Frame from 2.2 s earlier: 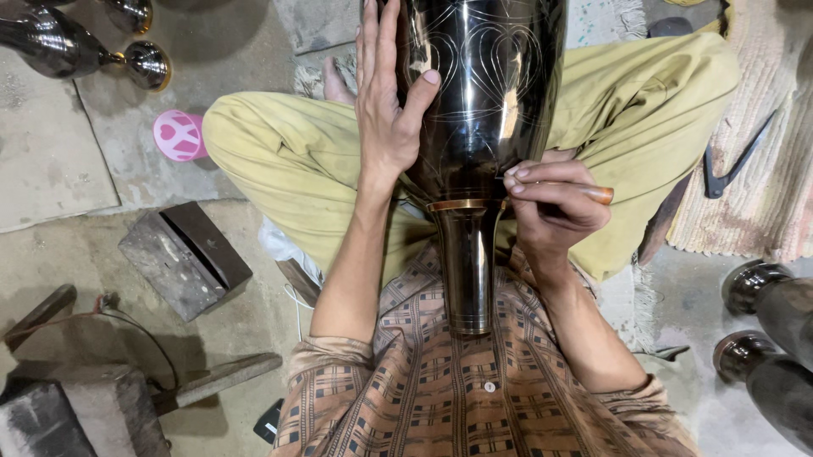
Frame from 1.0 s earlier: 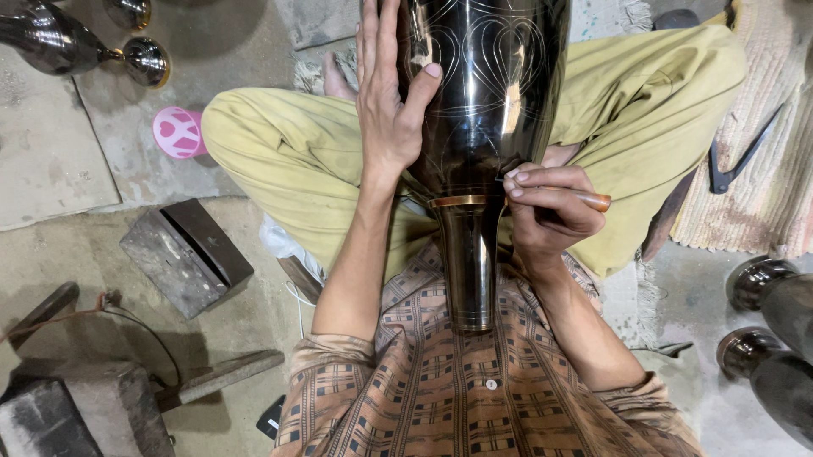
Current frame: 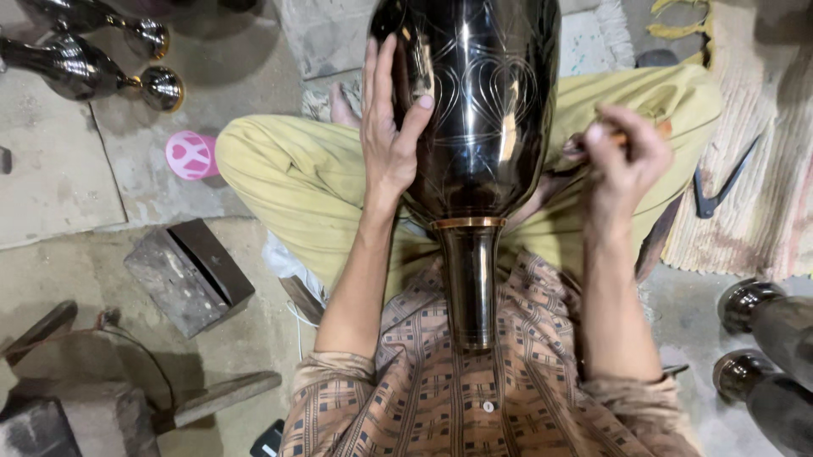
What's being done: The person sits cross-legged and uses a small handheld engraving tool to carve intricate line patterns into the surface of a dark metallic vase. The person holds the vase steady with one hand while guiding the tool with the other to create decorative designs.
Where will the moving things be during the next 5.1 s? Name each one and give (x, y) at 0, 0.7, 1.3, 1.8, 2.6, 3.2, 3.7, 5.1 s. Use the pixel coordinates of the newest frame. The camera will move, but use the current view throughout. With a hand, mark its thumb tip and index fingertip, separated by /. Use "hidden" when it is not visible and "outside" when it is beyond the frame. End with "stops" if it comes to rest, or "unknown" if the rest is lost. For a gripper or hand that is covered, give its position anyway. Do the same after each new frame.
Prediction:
orange-handled engraving tool: (620, 138) (578, 68) (569, 135) (569, 144) (567, 148) (563, 152) (558, 158) (542, 170)
left hand: (430, 100)/(389, 39) (380, 117)/(360, 83) (418, 103)/(393, 46) (432, 93)/(417, 37) (430, 92)/(417, 42) (429, 93)/(416, 42) stops
right hand: (598, 121)/(596, 108) (539, 56)/(555, 26) (522, 138)/(541, 105) (514, 137)/(528, 124) (516, 138)/(521, 139) (515, 140)/(520, 143) (509, 144)/(516, 148) (493, 158)/(497, 163)

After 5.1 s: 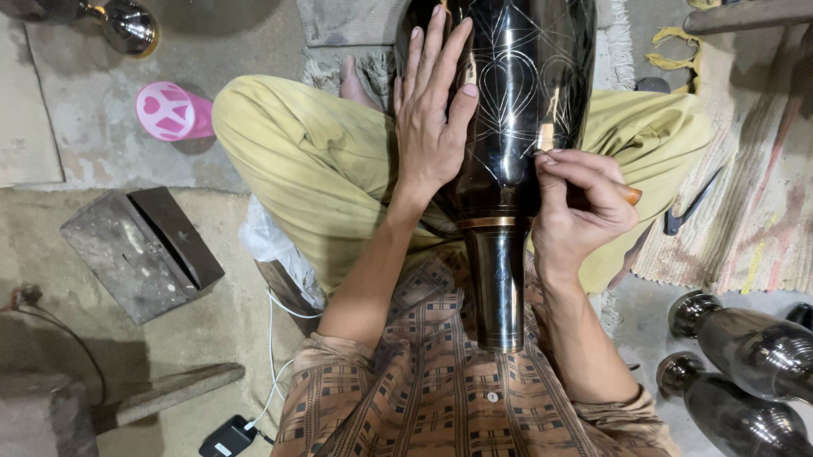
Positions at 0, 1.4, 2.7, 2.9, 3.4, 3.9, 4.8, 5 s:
orange-handled engraving tool: (589, 176) (574, 193) (566, 198) (564, 200) (565, 200) (566, 196) (635, 142) (665, 87)
left hand: (472, 84)/(462, 30) (468, 82)/(457, 31) (462, 79)/(450, 32) (462, 79)/(450, 32) (462, 81)/(450, 36) (463, 81)/(449, 34) (470, 81)/(443, 23) (446, 55)/outside
right hand: (537, 159)/(545, 164) (526, 182)/(525, 191) (522, 187)/(519, 199) (523, 196)/(519, 206) (518, 198)/(518, 208) (519, 201)/(519, 207) (588, 149)/(582, 156) (637, 58)/(632, 50)

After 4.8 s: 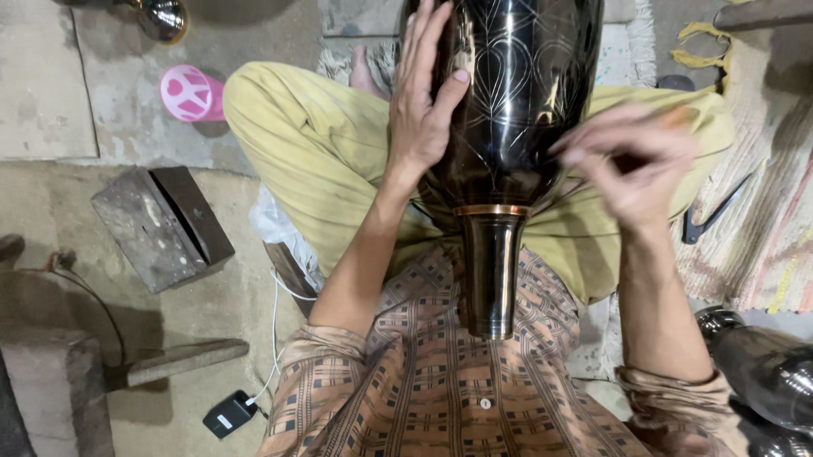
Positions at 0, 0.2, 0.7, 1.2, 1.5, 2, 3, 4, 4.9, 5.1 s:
orange-handled engraving tool: (629, 133) (671, 81) (634, 63) (623, 93) (582, 89) (570, 91) (578, 95) (588, 104) (595, 113) (597, 115)
left hand: (466, 69)/(441, 9) (443, 41)/outside (418, 61)/(395, 21) (445, 53)/(427, 4) (486, 51)/outside (480, 56)/outside (486, 54)/outside (483, 49)/outside stops
right hand: (581, 140)/(574, 147) (641, 49)/(638, 41) (599, 28)/(600, 17) (574, 116)/(590, 69) (527, 121)/(527, 87) (516, 116)/(515, 109) (527, 117)/(525, 127) (535, 127)/(535, 135) (539, 134)/(543, 144) (541, 136)/(544, 149)

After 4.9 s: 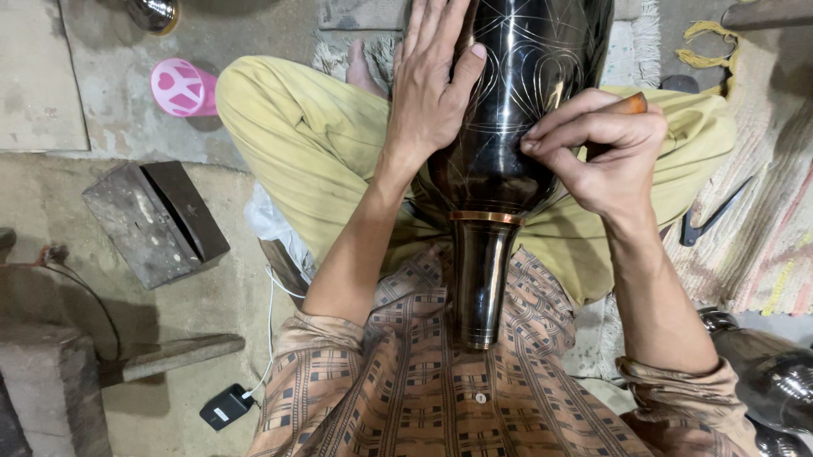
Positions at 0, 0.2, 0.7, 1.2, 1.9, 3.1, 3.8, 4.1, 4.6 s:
orange-handled engraving tool: (593, 119) (595, 122) (597, 132) (601, 139) (606, 146) (608, 180) (603, 191) (600, 197) (595, 207)
right hand: (535, 139)/(538, 150) (537, 141)/(540, 155) (542, 149)/(545, 160) (542, 152)/(549, 162) (545, 155)/(553, 167) (551, 175)/(560, 187) (545, 178)/(557, 194) (545, 183)/(557, 199) (541, 188)/(551, 206)

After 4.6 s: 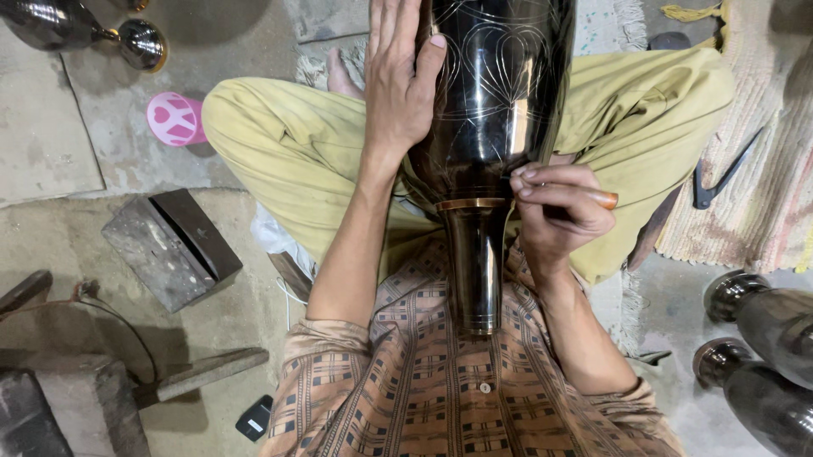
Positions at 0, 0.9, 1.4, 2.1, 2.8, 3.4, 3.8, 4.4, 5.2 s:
orange-handled engraving tool: (568, 190) (559, 200) (555, 201) (601, 73) (611, 75) (580, 118) (576, 128) (571, 134) (570, 138)
left hand: (434, 38)/outside (434, 40)/outside (434, 38)/outside (408, 41)/outside (379, 73)/(341, 43) (420, 79)/(394, 15) (421, 88)/(396, 22) stops
right hand: (513, 178)/(523, 195) (508, 186)/(518, 201) (506, 188)/(514, 203) (586, 7)/(566, 38) (580, 46)/(581, 24) (524, 112)/(545, 84) (524, 113)/(539, 102) (517, 121)/(526, 117) (520, 123)/(530, 119)

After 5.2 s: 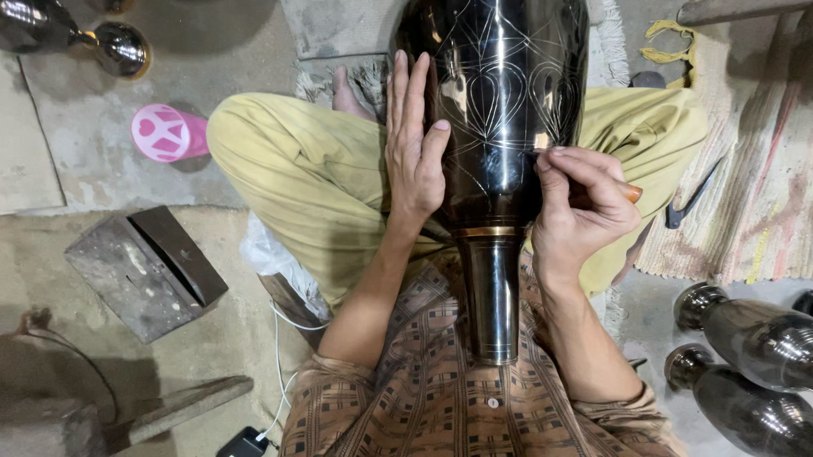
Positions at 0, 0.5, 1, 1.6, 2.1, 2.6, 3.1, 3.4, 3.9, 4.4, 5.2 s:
large dark engraved vase: (490, 135) (486, 134) (485, 136) (481, 136) (479, 136) (480, 135) (475, 134) stops
orange-handled engraving tool: (589, 175) (580, 181) (572, 189) (562, 191) (560, 196) (556, 199) (551, 203) (555, 201) (552, 201) (543, 207) (544, 207)
right hand: (540, 158)/(552, 156) (530, 164)/(539, 165) (523, 172)/(528, 175) (515, 176)/(520, 180) (512, 178)/(516, 181) (511, 180)/(515, 183) (507, 188)/(506, 192) (509, 182)/(512, 188) (506, 186)/(508, 192) (495, 197)/(496, 206) (493, 195)/(496, 202)

